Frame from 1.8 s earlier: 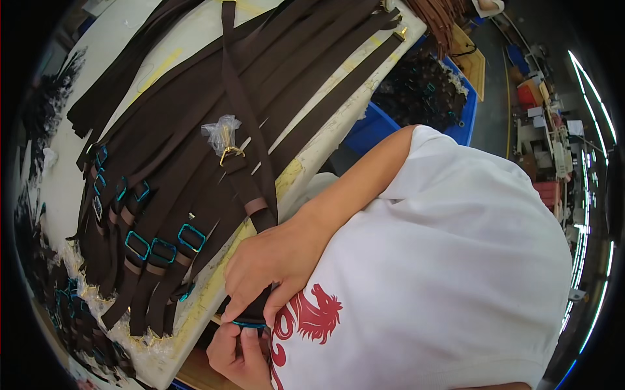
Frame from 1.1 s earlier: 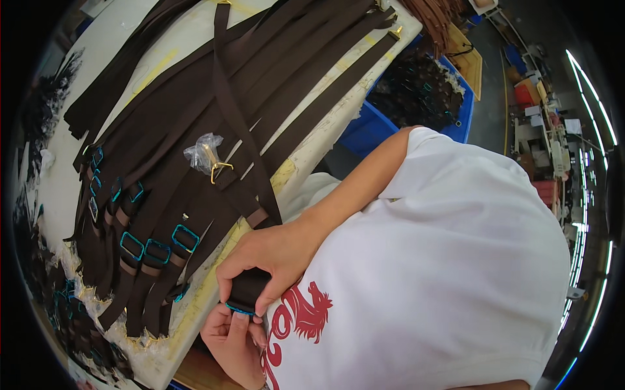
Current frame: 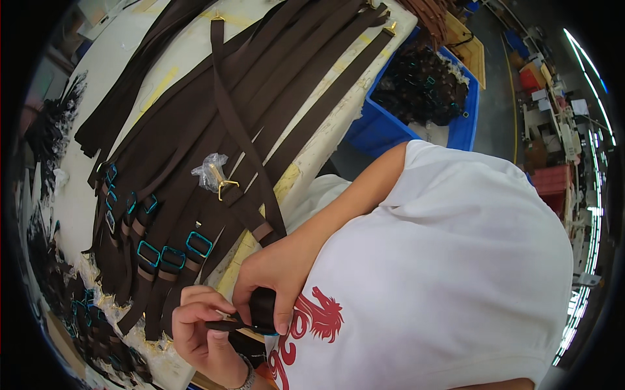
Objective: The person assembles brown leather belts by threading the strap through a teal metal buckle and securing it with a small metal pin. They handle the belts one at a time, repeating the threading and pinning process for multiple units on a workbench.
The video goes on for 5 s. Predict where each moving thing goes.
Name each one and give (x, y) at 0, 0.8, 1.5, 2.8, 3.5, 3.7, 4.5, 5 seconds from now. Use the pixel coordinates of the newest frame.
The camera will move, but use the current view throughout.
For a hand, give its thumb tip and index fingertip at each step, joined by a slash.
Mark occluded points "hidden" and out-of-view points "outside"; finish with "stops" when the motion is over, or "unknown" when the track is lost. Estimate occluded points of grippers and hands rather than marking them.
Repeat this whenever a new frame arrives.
brown strap with teal buckle: (269, 197) (268, 188) (274, 174) (264, 172) (258, 148) (250, 150) (258, 157) (264, 158)
left hand: (240, 322)/(229, 313) (196, 316)/(210, 306) (220, 283)/(234, 293) (207, 277)/(224, 273) (176, 278)/(175, 264) (192, 260)/(178, 253) (197, 264)/(175, 239) (190, 260)/(163, 254)
right hand: (292, 334)/(260, 322) (213, 236)/(184, 240) (157, 235)/(148, 242) (196, 237)/(183, 242) (177, 207)/(175, 210) (172, 225)/(181, 230) (168, 225)/(177, 247) (162, 209)/(170, 243)

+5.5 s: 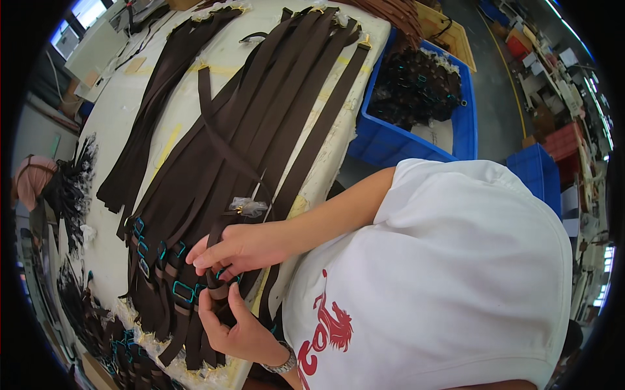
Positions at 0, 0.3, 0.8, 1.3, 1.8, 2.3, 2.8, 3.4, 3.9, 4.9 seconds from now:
brown strap with teal buckle: (270, 197) (275, 195) (274, 193) (287, 192) (281, 182) (286, 197) (286, 188) (276, 190) (271, 192) (295, 193)
left hand: (229, 289)/(207, 288) (235, 285)/(215, 281) (233, 292)/(239, 296) (232, 287)/(234, 284) (217, 310)/(216, 301) (243, 302)/(229, 283) (247, 299)/(244, 289) (246, 296)/(254, 297) (240, 292)/(244, 290) (236, 333)/(223, 326)
right hand: (196, 257)/(199, 274) (202, 266)/(204, 288) (217, 284)/(199, 285) (224, 283)/(196, 276) (214, 279)/(197, 279) (227, 306)/(235, 305) (234, 299)/(231, 290) (214, 275)/(204, 283) (214, 285)/(227, 300) (242, 341)/(269, 325)

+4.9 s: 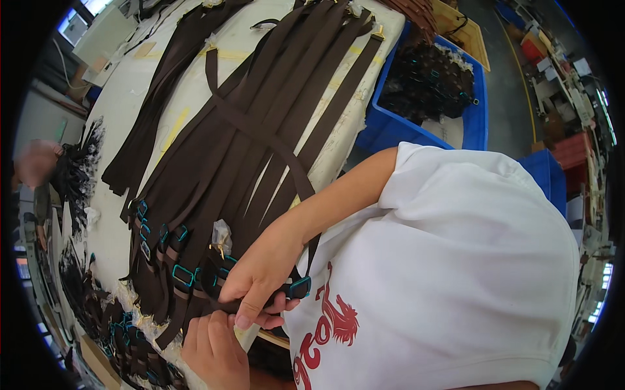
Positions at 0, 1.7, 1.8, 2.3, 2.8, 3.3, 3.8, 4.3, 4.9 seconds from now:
brown strap with teal buckle: (301, 180) (254, 208) (264, 208) (267, 208) (269, 212) (282, 208) (279, 189) (250, 181) (180, 143)
left hand: (233, 319)/(220, 311) (239, 359)/(251, 360) (260, 355)/(265, 353) (280, 322)/(275, 323) (268, 350)/(255, 334) (305, 331)/(273, 312) (296, 340)/(282, 339) (246, 348)/(253, 356) (138, 347)/(147, 359)
right hand: (238, 327)/(266, 313) (293, 328)/(286, 314) (304, 330)/(298, 317) (289, 325)/(287, 304) (284, 345)/(301, 337) (298, 330)/(322, 320) (308, 305)/(312, 285) (271, 305)/(287, 285) outside

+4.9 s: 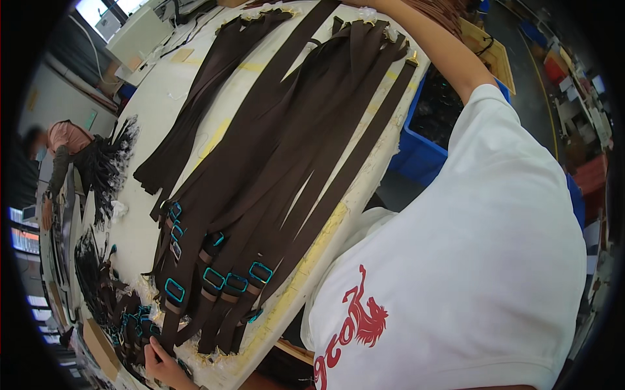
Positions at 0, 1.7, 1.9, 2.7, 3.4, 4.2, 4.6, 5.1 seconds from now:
brown strap with teal buckle: (227, 151) (249, 165) stops
long brown strap: hidden hidden hidden (245, 212) (252, 209) (272, 211) (282, 214) (302, 214)
short brown strap with teal buckle and gold clasp: hidden (161, 361) (159, 360) (216, 322) (213, 310) (233, 311) (238, 317) (251, 322)
left hand: (151, 336)/(157, 349) (166, 366)/(155, 361) (163, 367)/(152, 358) (214, 327)/(176, 303) (213, 313)/(200, 295) (240, 313)/(215, 298) (250, 320)/(218, 308) (263, 329)/(231, 313)

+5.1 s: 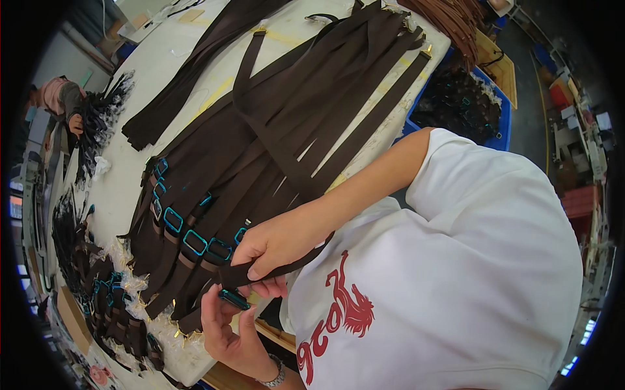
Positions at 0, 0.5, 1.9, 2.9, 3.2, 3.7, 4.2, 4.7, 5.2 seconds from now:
long brown strap: (301, 180) (309, 188) (332, 182) (309, 186) (300, 185) (289, 162) (315, 171) (318, 179) (320, 174)
short brown strap with teal buckle and gold clasp: (232, 299) (249, 300) (293, 304) (281, 333) (268, 330) (260, 168) (303, 185) (309, 183) (313, 184)
left hand: (245, 308)/(211, 288) (262, 309)/(231, 286) (309, 316)/(284, 293) (273, 341)/(262, 335) (185, 367)/(184, 343) (197, 334)/(200, 328) (254, 330)/(255, 331) (265, 314)/(271, 326) (272, 315)/(279, 326)
right hand: (238, 275)/(250, 292) (257, 289)/(279, 303) (300, 302)/(311, 307) (299, 344)/(292, 332) (288, 340)/(293, 315) (271, 297)/(229, 281) (298, 305)/(284, 307) (292, 299)/(306, 301) (292, 297)/(305, 299)

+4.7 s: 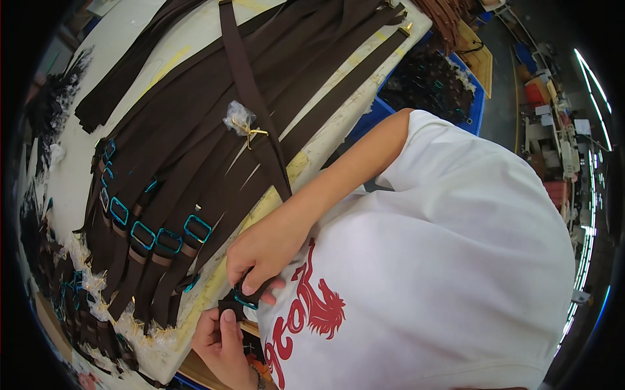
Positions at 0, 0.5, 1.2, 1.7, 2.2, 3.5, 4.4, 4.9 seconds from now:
long brown strap: (275, 156) (278, 151) (287, 156) (293, 152) (290, 166) (230, 152) (286, 142) (286, 159)
short brown strap with teal buckle and gold clasp: (266, 161) (270, 162) (281, 174) (282, 175) (282, 185) (224, 262) (196, 259) (173, 214)
left hand: (224, 309)/(233, 320) (231, 310)/(240, 321) (235, 300)/(244, 317) (250, 306)/(254, 320) (245, 313)/(251, 319) (191, 329)/(190, 315) (181, 276)/(184, 265) (167, 272)/(157, 237)
right hand: (251, 292)/(266, 294) (250, 290)/(265, 291) (264, 298)/(241, 291) (281, 312)/(262, 296) (276, 316)/(243, 300) (245, 266)/(219, 260) (147, 253)/(157, 275) (155, 271)/(169, 277)

